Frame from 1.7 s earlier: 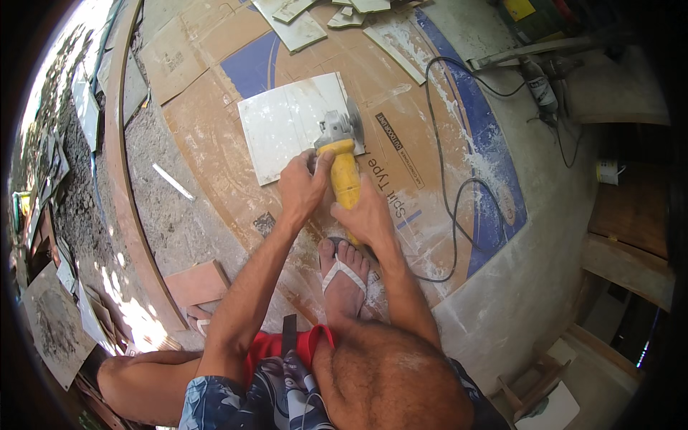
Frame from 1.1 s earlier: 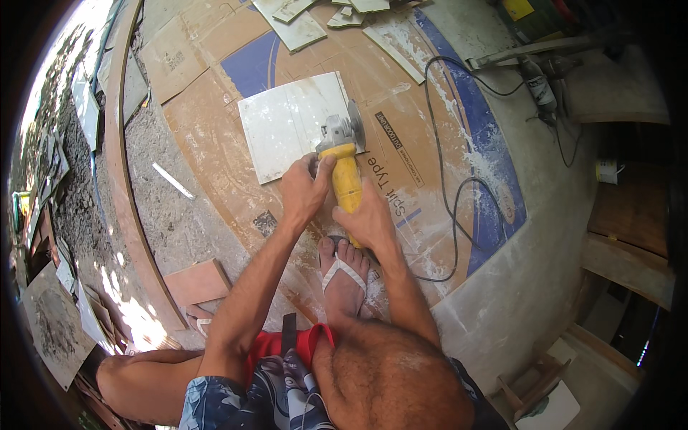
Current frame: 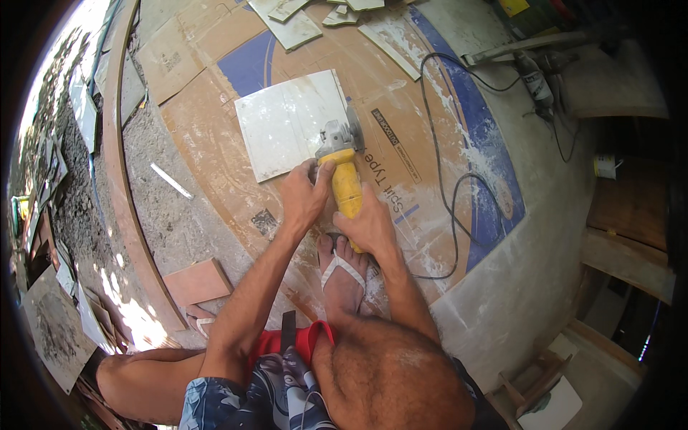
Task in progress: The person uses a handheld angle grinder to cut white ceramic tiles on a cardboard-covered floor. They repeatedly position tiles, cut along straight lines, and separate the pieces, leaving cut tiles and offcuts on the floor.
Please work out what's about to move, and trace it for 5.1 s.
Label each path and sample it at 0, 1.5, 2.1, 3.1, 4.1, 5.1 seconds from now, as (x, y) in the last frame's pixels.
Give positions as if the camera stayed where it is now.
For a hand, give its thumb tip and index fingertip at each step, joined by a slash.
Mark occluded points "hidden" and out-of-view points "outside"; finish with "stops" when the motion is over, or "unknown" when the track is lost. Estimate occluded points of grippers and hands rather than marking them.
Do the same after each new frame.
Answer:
yellow angle grinder: (344, 170) (422, 211) (417, 206) (281, 114) stops
white ceramic tile: (295, 123) (295, 123) (300, 126) (313, 121) stops
left hand: (331, 161)/(320, 163) (358, 112)/(363, 104) (250, 189)/(253, 103) (265, 108)/(264, 116) stops
right hand: (340, 215)/(359, 197) (399, 247)/(414, 232) (395, 241)/(412, 228) (284, 158)/(302, 137) stops

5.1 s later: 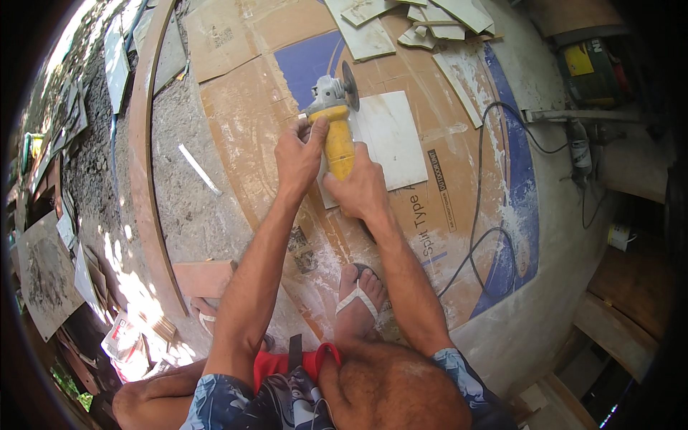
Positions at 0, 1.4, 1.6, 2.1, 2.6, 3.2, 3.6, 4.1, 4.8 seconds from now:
yellow angle grinder: (335, 128) (340, 140) (342, 142) (342, 147) (344, 151) (346, 158) (347, 161) (348, 166) (350, 175)
left hand: (325, 118)/(313, 124) (330, 130)/(314, 134) (331, 133)/(316, 137) (331, 137)/(317, 141) (332, 142)/(318, 145) (333, 149)/(319, 151) (334, 153)/(320, 154) (335, 157)/(326, 161) (338, 166)/(326, 169)
right hand: (330, 175)/(350, 158) (333, 188)/(356, 169) (335, 190)/(357, 171) (335, 194)/(357, 176) (335, 199)/(359, 180) (338, 206)/(360, 185) (338, 209)/(361, 190) (338, 215)/(362, 193) (343, 222)/(364, 203)

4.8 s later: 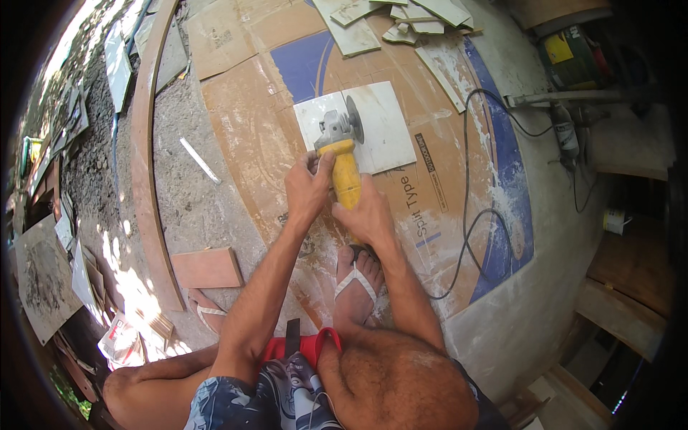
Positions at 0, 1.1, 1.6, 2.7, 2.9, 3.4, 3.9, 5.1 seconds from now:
yellow angle grinder: (343, 160) (347, 173) (349, 177) (352, 189) (353, 191) (355, 195) (356, 203) (441, 237)
left hand: (331, 150)/(320, 157) (335, 165)/(323, 168) (337, 170)/(325, 172) (341, 184)/(330, 186) (341, 186)/(330, 188) (342, 190)/(331, 192) (345, 199)/(332, 197) (378, 177)/(386, 149)
right hand: (338, 205)/(358, 188) (342, 217)/(362, 199) (343, 223)/(362, 204) (348, 235)/(367, 216) (348, 237)/(367, 218) (348, 241)/(369, 220) (350, 249)/(369, 225) (414, 269)/(434, 255)

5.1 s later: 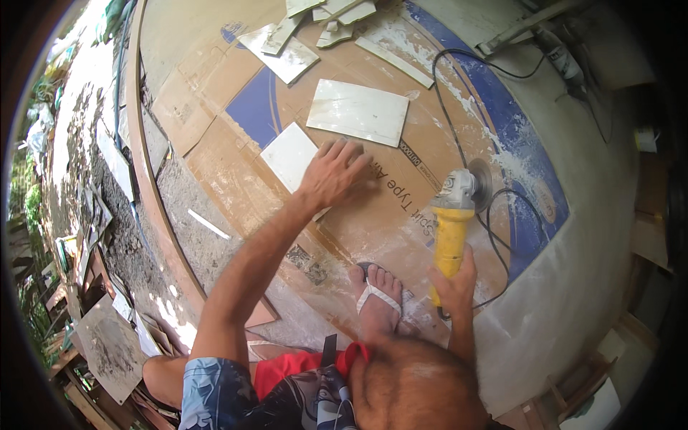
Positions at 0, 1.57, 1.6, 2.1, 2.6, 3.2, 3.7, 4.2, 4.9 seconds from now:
yellow angle grinder: (453, 226) (436, 202) (439, 200) (322, 139) (310, 136) stops
white ceramic tile: (358, 112) (333, 152) (335, 151) (325, 152) stops
left hand: (370, 183)/(368, 154) (370, 178)/(312, 171) (371, 180)/(315, 170) (310, 144)/(308, 138) (293, 131)/(301, 137) (292, 132)/(297, 134) stops
right hand: (430, 268)/(450, 247) (416, 249)/(438, 223) (416, 245)/(438, 220) (334, 184)/(348, 155) (322, 180)/(336, 155) stops

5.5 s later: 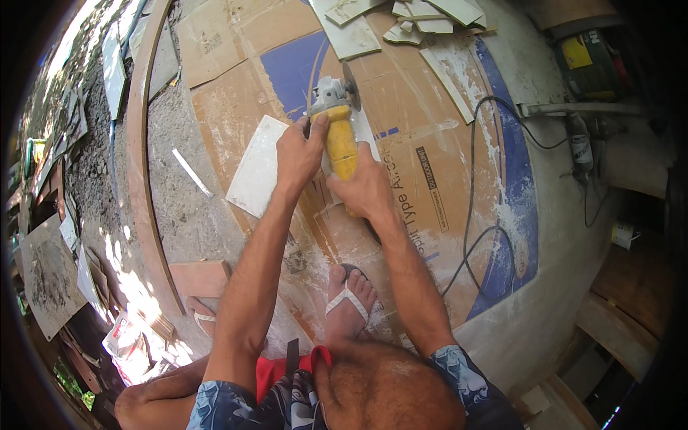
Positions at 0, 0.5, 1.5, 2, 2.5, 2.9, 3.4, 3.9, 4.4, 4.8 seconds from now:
yellow angle grinder: (339, 128) (340, 132) (343, 139) (345, 144) (346, 149) (347, 153) (349, 156) (351, 161) (352, 165) (352, 168)
left hand: (323, 113)/(318, 121) (326, 118)/(318, 123) (328, 127)/(318, 132) (328, 131)/(320, 138) (332, 137)/(317, 138) (330, 140)/(323, 143) (333, 144)/(324, 147) (337, 149)/(327, 152) (335, 153)/(327, 154) (335, 156)/(327, 156)
right hand: (332, 177)/(356, 157) (334, 181)/(358, 160) (336, 188)/(361, 168) (338, 193)/(363, 171) (339, 197)/(363, 175) (341, 200)/(364, 179) (344, 204)/(365, 182) (343, 208)/(367, 188) (347, 213)/(368, 191) (347, 216)/(367, 194)

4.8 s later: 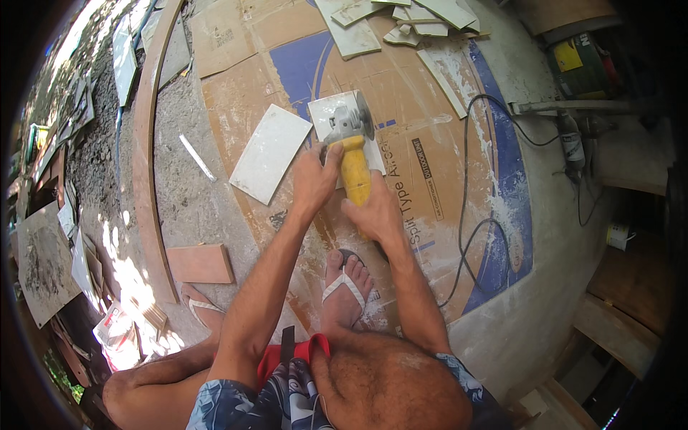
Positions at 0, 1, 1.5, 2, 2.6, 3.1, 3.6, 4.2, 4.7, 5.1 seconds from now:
yellow angle grinder: (353, 157) (356, 163) (356, 163) (356, 166) (358, 172) (360, 177) (361, 181) (363, 185) stops
left hand: (336, 145)/(329, 147) (343, 152)/(333, 156) (339, 151)/(332, 153) (341, 156)/(331, 157) (344, 162)/(334, 164) (345, 168)/(336, 171) (345, 170)/(339, 172) (347, 176)/(339, 178) (349, 181)/(341, 183) (349, 182)/(340, 184)
right hand: (346, 202)/(366, 183) (349, 207)/(369, 186) (350, 209)/(369, 187) (350, 213)/(370, 190) (351, 217)/(371, 196) (354, 223)/(372, 204) (356, 226)/(375, 208) (356, 232)/(376, 212) stops

